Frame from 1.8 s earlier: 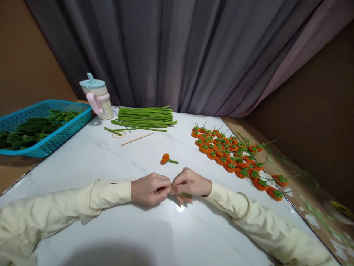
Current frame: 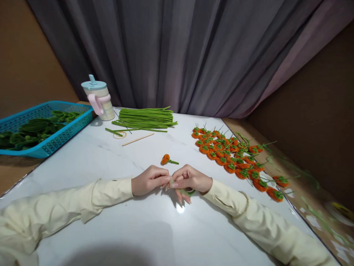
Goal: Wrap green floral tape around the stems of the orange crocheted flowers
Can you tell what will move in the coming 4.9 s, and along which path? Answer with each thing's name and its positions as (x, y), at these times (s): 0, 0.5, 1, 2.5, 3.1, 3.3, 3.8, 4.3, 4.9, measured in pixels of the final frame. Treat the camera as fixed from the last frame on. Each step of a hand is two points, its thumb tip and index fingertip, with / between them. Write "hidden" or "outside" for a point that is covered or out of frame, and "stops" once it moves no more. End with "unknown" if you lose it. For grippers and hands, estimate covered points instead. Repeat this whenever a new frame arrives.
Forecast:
left hand: (173, 177)/(162, 188) (172, 181)/(161, 191) (171, 181)/(159, 184) (171, 172)/(175, 175) (165, 199)/(173, 203) (166, 207)/(173, 209) (168, 208)/(176, 207) (167, 208)/(179, 207) (168, 205)/(184, 201)
right hand: (173, 186)/(169, 191) (171, 188)/(170, 194) (169, 185)/(176, 195) (184, 206)/(172, 191) (184, 212)/(176, 208) (183, 211)/(178, 215) stops

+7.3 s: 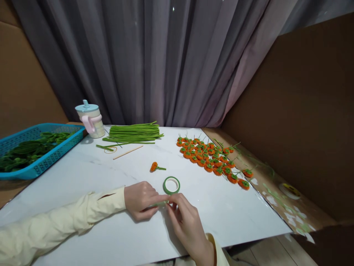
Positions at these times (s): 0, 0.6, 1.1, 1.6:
left hand: (155, 207)/(172, 199) (156, 206)/(173, 196) (158, 200)/(170, 193) (160, 194)/(171, 190)
right hand: (171, 205)/(166, 205) (171, 206)/(166, 207) (205, 191)/(204, 192) (290, 199)/(292, 201)

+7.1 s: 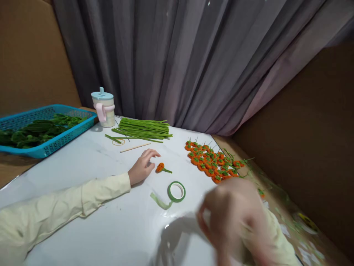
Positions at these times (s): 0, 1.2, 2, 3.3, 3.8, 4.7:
green floral tape roll: (176, 191) (176, 191) (188, 190) (185, 191) stops
orange crocheted flower with green stem: (161, 168) (163, 172) (165, 177) stops
left hand: (153, 163)/(160, 158) (162, 174)/(165, 173) (163, 179)/(167, 178) (161, 178)/(169, 174) stops
right hand: outside/(200, 249) (172, 190)/(171, 180) (176, 174)/(177, 170) (172, 176)/(174, 174) (171, 176)/(171, 174) (170, 178)/(171, 176)

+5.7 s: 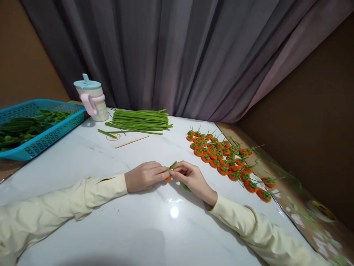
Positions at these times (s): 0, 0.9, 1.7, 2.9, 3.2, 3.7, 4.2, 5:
green floral tape roll: (186, 186) (186, 187) hidden (184, 189) (184, 190) hidden hidden (189, 176)
orange crocheted flower with green stem: (169, 175) (169, 177) (168, 181) (167, 182) (167, 182) (167, 185) (166, 184) (167, 188)
left hand: (163, 177)/(171, 176) (162, 177)/(174, 176) (161, 178)/(169, 183) (164, 180)/(169, 181) (164, 181)/(169, 183) (162, 182)/(169, 186) (163, 182)/(168, 185) (161, 184)/(169, 189)
right hand: (171, 173)/(171, 171) (171, 174)/(172, 172) (171, 177)/(171, 178) (171, 182)/(171, 180) (172, 182)/(171, 182) (170, 187)/(171, 182) stops

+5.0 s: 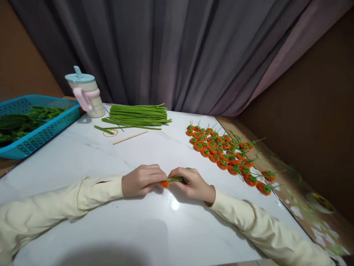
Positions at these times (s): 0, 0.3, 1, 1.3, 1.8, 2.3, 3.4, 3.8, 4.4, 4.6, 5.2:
green floral tape roll: (189, 171) (189, 170) (187, 177) (187, 180) (186, 185) (183, 184) stops
orange crocheted flower with green stem: (166, 183) (165, 185) (165, 184) (165, 185) (164, 174) (164, 173) (165, 176) (165, 175) (166, 177) (166, 176) (166, 183)
left hand: (159, 179)/(168, 185) (161, 180)/(167, 188) (164, 182)/(168, 182) (159, 182)/(170, 183) (159, 172)/(166, 172) (159, 172)/(166, 173) (160, 174)/(169, 176) (160, 175)/(169, 175) (159, 175)/(170, 176) (160, 176)/(170, 178) (160, 179)/(171, 184)
right hand: (171, 180)/(169, 180) (173, 183)/(168, 183) (174, 184)/(170, 188) (175, 182)/(170, 185) (171, 176)/(174, 167) (170, 174)/(174, 166) (170, 172)/(170, 172) (169, 173)/(170, 173) (169, 174)/(170, 172) (168, 177)/(168, 171) (169, 178)/(169, 178)

